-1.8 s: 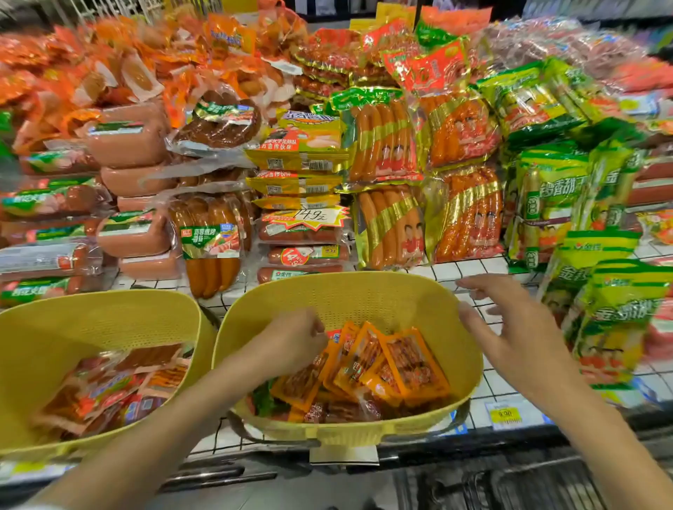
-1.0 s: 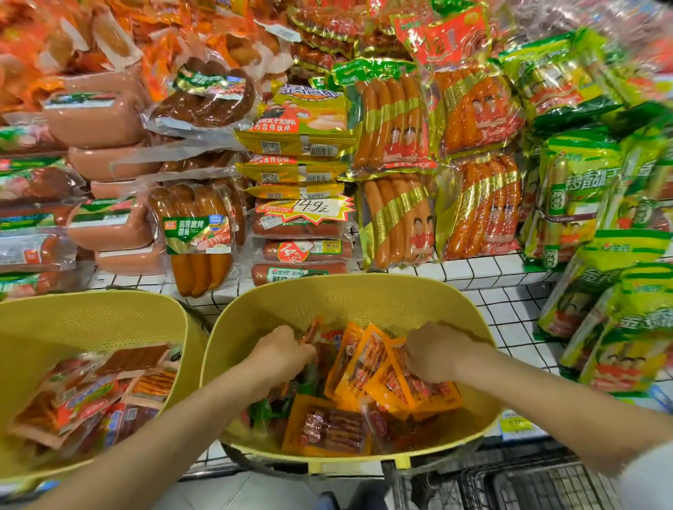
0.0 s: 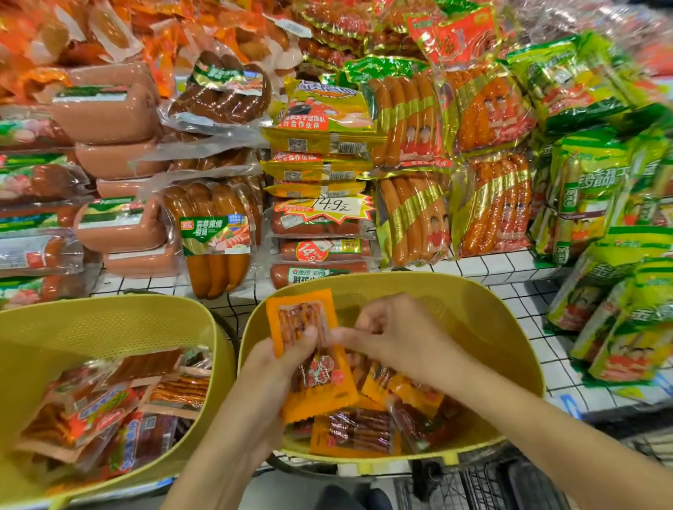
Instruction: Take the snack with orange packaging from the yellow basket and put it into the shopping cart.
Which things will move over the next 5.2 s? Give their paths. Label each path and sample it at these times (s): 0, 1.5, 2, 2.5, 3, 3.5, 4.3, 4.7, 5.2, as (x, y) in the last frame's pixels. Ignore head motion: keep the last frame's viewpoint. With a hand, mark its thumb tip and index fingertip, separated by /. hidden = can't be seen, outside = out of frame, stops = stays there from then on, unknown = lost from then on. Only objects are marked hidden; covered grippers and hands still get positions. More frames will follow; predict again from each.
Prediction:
bunch of orange snack packets: (311, 355) (298, 345) (288, 344) (301, 351) (266, 345) (283, 337) (243, 342) (307, 332) (354, 357)
left hand: (317, 320)/(339, 324) (316, 327)/(308, 312) (315, 325)/(298, 308) (312, 314)/(318, 309) (282, 318)/(275, 304) (283, 294)/(303, 301) (247, 320)/(249, 302) (271, 275)/(312, 274) (350, 330)/(347, 295)
right hand: (328, 331)/(361, 354) (379, 355)/(406, 375) (386, 327)/(387, 316) (324, 340)/(325, 334) (352, 370)/(361, 362) (291, 327)/(311, 332) (341, 347)/(339, 335) (310, 298)/(319, 295) (354, 349)/(331, 322)

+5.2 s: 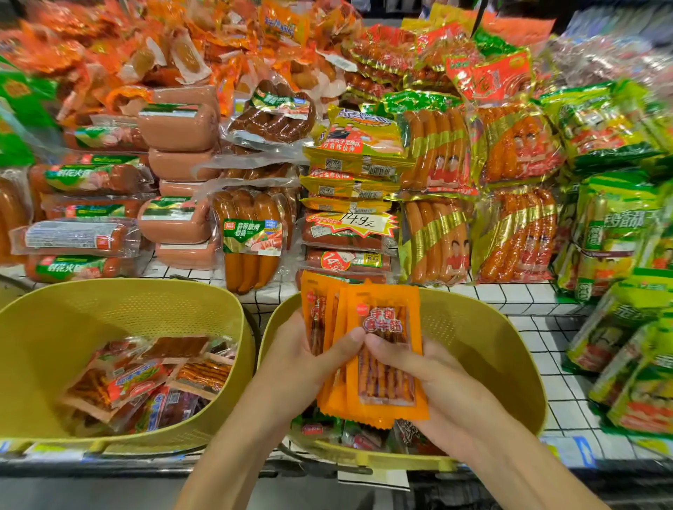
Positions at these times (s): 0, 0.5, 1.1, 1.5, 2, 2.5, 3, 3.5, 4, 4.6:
bunch of orange snack packets: (363, 350) (378, 354) (407, 364) (518, 445) outside outside outside outside outside outside
left hand: (362, 326)/(363, 298) (352, 327)/(348, 300) (371, 335)/(375, 328) (501, 417)/(470, 372) outside outside outside outside outside/(669, 505) outside/(650, 506)
right hand: (363, 344)/(346, 321) (416, 352)/(384, 326) (458, 360)/(412, 336) outside/(523, 425) outside outside outside outside outside outside

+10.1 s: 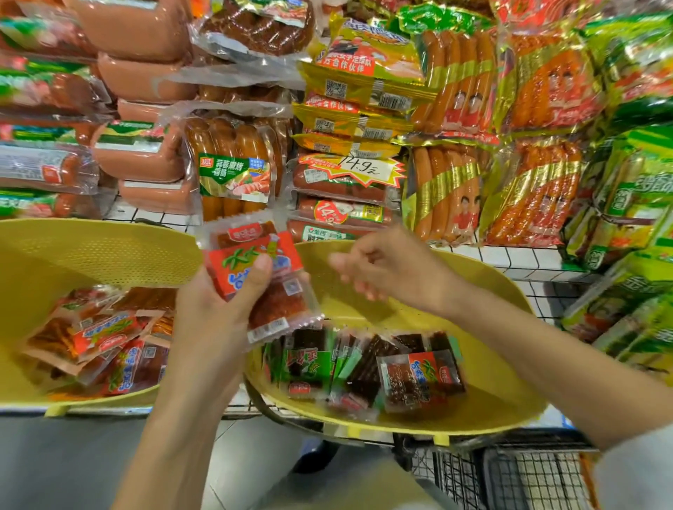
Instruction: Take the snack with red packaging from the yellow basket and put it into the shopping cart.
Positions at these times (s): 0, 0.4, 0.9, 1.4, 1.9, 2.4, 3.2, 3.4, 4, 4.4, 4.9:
bunch of red snack packets: (259, 276) (233, 290) (295, 264) (231, 254) (268, 267) (351, 292) outside outside outside outside (481, 497)
left hand: (269, 258)/(269, 247) (239, 273)/(243, 253) (281, 248)/(303, 235) (237, 219)/(262, 225) (272, 233)/(288, 231) (332, 270)/(356, 265) (671, 449)/(666, 473) outside outside (502, 483)/(494, 479) (476, 471)/(476, 467)
right hand: (326, 269)/(349, 285) (423, 374)/(424, 362) (330, 275)/(326, 282) (257, 270)/(265, 280) (285, 277)/(310, 280) (356, 306)/(334, 258) outside outside outside outside outside

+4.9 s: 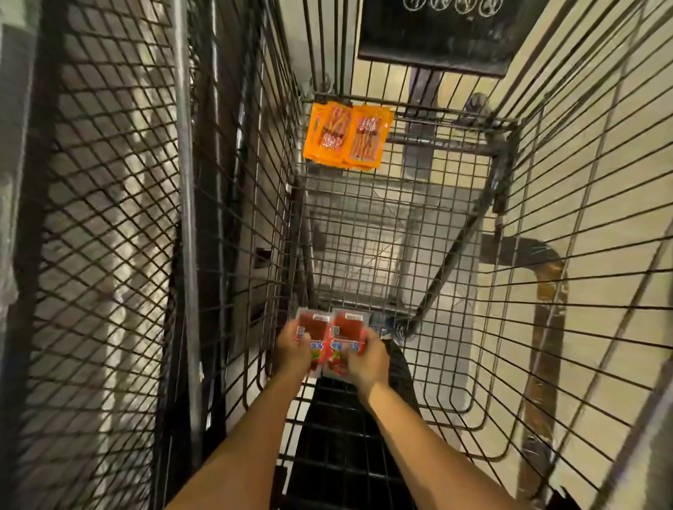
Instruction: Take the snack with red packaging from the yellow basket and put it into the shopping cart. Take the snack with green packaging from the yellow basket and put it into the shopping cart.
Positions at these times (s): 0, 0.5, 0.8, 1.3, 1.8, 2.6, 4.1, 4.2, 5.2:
bunch of red snack packets: (330, 339) (325, 342) (323, 342) (310, 330) stops
left hand: (302, 334)/(303, 322) (288, 336)/(294, 337) (293, 347)/(293, 341) (250, 401)/(261, 372) unknown
right hand: (342, 344)/(347, 331) (349, 351)/(357, 339) (347, 354)/(353, 345) (341, 371)/(327, 368) unknown

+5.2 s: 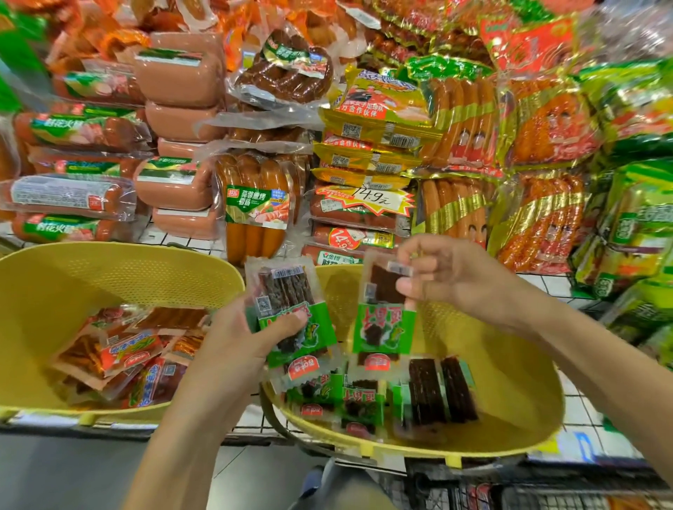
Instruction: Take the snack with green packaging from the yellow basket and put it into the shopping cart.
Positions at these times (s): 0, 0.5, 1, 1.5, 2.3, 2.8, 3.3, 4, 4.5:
bunch of green snack packets: (294, 321) (297, 330) (265, 324) (296, 320) (247, 327) (277, 315) (262, 321) (331, 311) (334, 314)
left hand: (306, 318)/(303, 285) (315, 339)/(313, 298) (278, 327)/(284, 297) (292, 269)/(319, 284) (247, 314)/(248, 287) (287, 293)/(289, 279) (259, 319)/(265, 291) (310, 265)/(351, 282) (352, 297)/(357, 290)
right hand: (393, 293)/(397, 276) (332, 278)/(335, 282) (365, 377)/(365, 345) (309, 280)/(313, 275) (339, 365)/(340, 346) (287, 275)/(290, 267) (361, 404)/(357, 341) (354, 346)/(348, 347) (383, 353)/(374, 325)

